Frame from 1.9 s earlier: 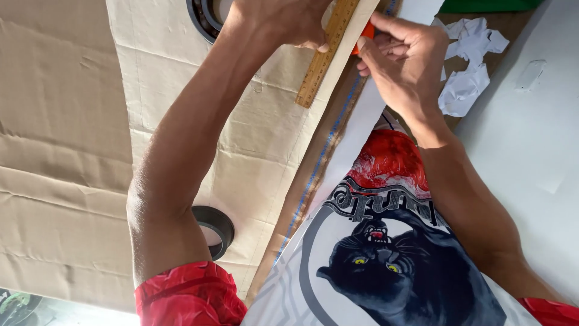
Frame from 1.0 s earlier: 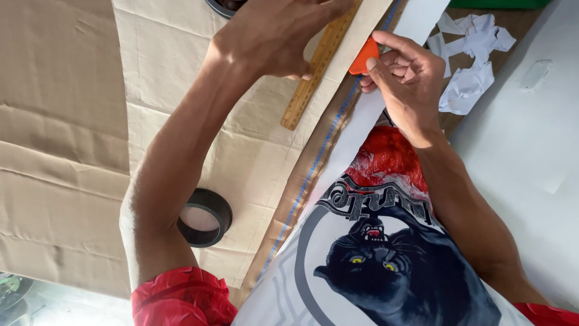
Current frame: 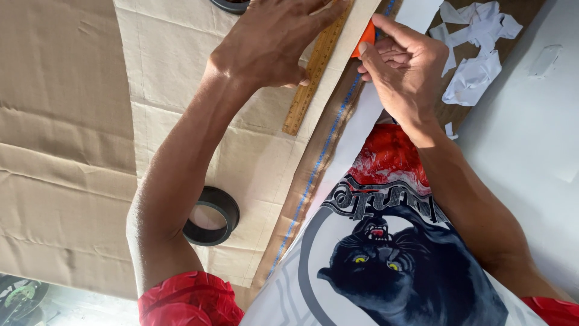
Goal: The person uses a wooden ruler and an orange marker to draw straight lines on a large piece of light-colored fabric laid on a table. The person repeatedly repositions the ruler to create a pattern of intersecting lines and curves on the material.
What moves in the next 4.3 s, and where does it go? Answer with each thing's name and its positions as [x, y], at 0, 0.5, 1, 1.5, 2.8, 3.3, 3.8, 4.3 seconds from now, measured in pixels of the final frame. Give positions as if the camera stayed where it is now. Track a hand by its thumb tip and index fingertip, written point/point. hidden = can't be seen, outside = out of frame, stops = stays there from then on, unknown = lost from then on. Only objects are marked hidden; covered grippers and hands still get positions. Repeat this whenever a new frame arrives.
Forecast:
wooden ruler: [319, 60] [319, 63] [316, 65] [323, 61] [298, 123] [293, 131] stops
orange tailor's chalk: [365, 40] [358, 42] [332, 97] [343, 145] [357, 98] [350, 104] [349, 104] [346, 97]
left hand: [304, 83]/[344, 3] [305, 83]/[342, 2] [301, 80]/[339, 6] [302, 81]/[345, 4] [278, 152]/[313, 90] [280, 156]/[309, 94] stops
right hand: [360, 45]/[372, 16] [350, 45]/[363, 19] [332, 100]/[335, 79] [354, 149]/[341, 125] [361, 102]/[368, 80] [358, 106]/[353, 88] [360, 106]/[356, 107] [358, 92]/[362, 90]

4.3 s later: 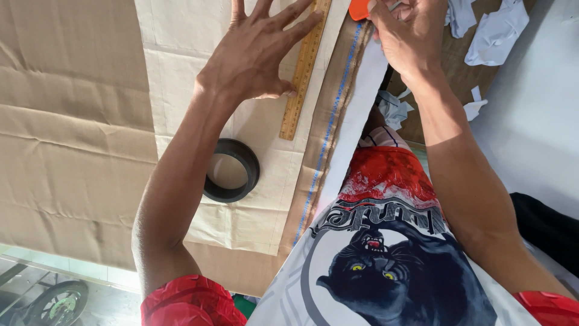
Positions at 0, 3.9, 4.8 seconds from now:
wooden ruler: [306, 62] [294, 101] [288, 129]
orange tailor's chalk: [361, 6] [304, 151] [311, 139]
left hand: [295, 95]/[320, 15] [272, 116]/[294, 72] [277, 152]/[295, 94]
right hand: outside [306, 156]/[303, 133] [309, 145]/[315, 123]

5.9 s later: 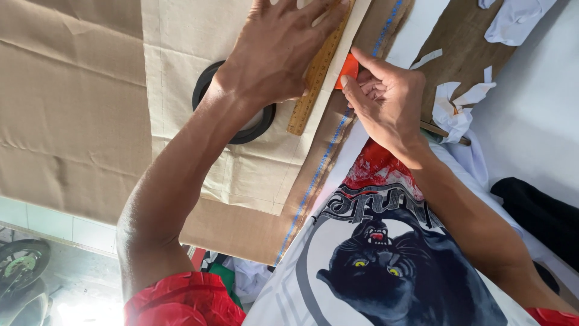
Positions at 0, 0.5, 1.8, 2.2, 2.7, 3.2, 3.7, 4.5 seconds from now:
wooden ruler: [324, 57] [326, 57] [320, 94] [315, 97] [317, 93] [312, 94] [306, 106] [303, 110]
orange tailor's chalk: [348, 71] [323, 127] [408, 135] [415, 138] [396, 143] [340, 137] [345, 98] [325, 112]
left hand: [298, 84]/[345, 3] [294, 74]/outside [289, 135]/[334, 68] [290, 143]/[329, 68] [291, 144]/[330, 67] [281, 119]/[324, 69] [279, 106]/[318, 68] [287, 106]/[316, 66]
right hand: [343, 78]/[351, 50] [324, 132]/[326, 106] [419, 142]/[407, 113] [426, 146]/[413, 117] [408, 154]/[397, 117] [347, 144]/[344, 116] [350, 102]/[357, 77] [323, 115]/[327, 94]

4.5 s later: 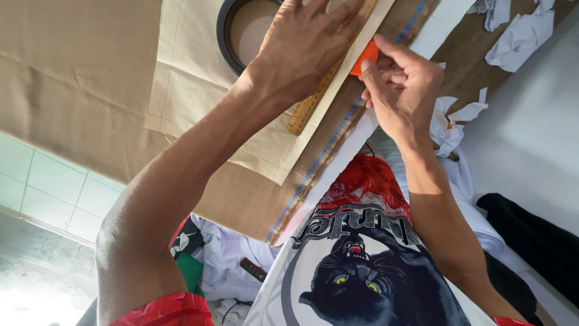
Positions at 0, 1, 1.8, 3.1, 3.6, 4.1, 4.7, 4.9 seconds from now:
wooden ruler: [336, 62] [327, 76] [308, 114] [304, 118] [303, 119] [296, 129] stops
orange tailor's chalk: [365, 59] [336, 121] [332, 122] [324, 125] [300, 164] [307, 157] [305, 158] [301, 160]
left hand: [317, 57]/[362, 9] [299, 47]/[331, 40] [282, 114]/[326, 75] [280, 107]/[323, 78] [278, 105]/[317, 84] [272, 120]/[315, 90] [268, 119]/[310, 95] [271, 118]/[309, 94]
right hand: [363, 61]/[370, 40] [343, 128]/[345, 103] [330, 131]/[343, 105] [318, 129]/[331, 108] [299, 170]/[303, 148] [307, 162]/[317, 140] [305, 162]/[312, 142] [300, 164]/[307, 144]

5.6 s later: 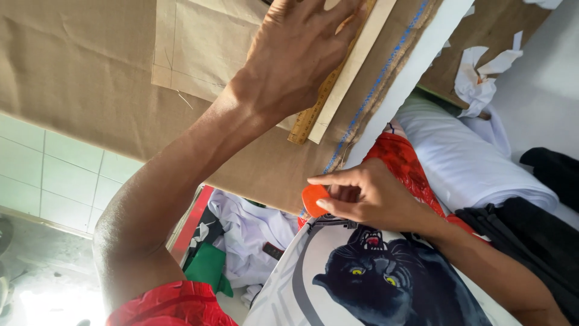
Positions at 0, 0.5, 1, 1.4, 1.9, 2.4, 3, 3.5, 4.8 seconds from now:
wooden ruler: [337, 69] outside [357, 30] [357, 30] [371, 28] outside hidden hidden hidden
orange tailor's chalk: [316, 200] [479, 88] outside outside outside outside hidden hidden hidden
left hand: [310, 57]/[364, 0] [341, 88]/[394, 56] [550, 131]/[565, 106] outside outside unknown
right hand: [321, 205]/[308, 181] [492, 75]/[481, 71] outside outside outside outside unknown

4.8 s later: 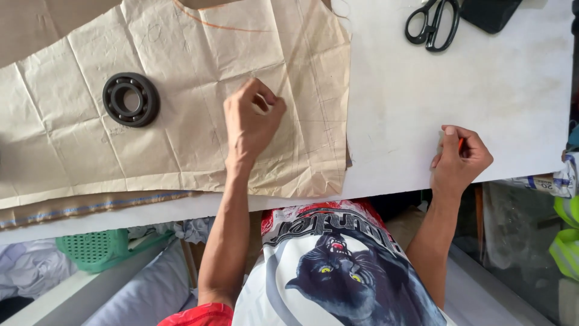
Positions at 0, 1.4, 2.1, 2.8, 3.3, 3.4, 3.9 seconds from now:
wooden ruler: [289, 62] [315, 89] [309, 94] [314, 93] stops
left hand: [278, 102]/[272, 104] [324, 121]/[310, 82] [310, 103]/[304, 115] [319, 122]/[310, 82] [322, 120]/[312, 80] stops

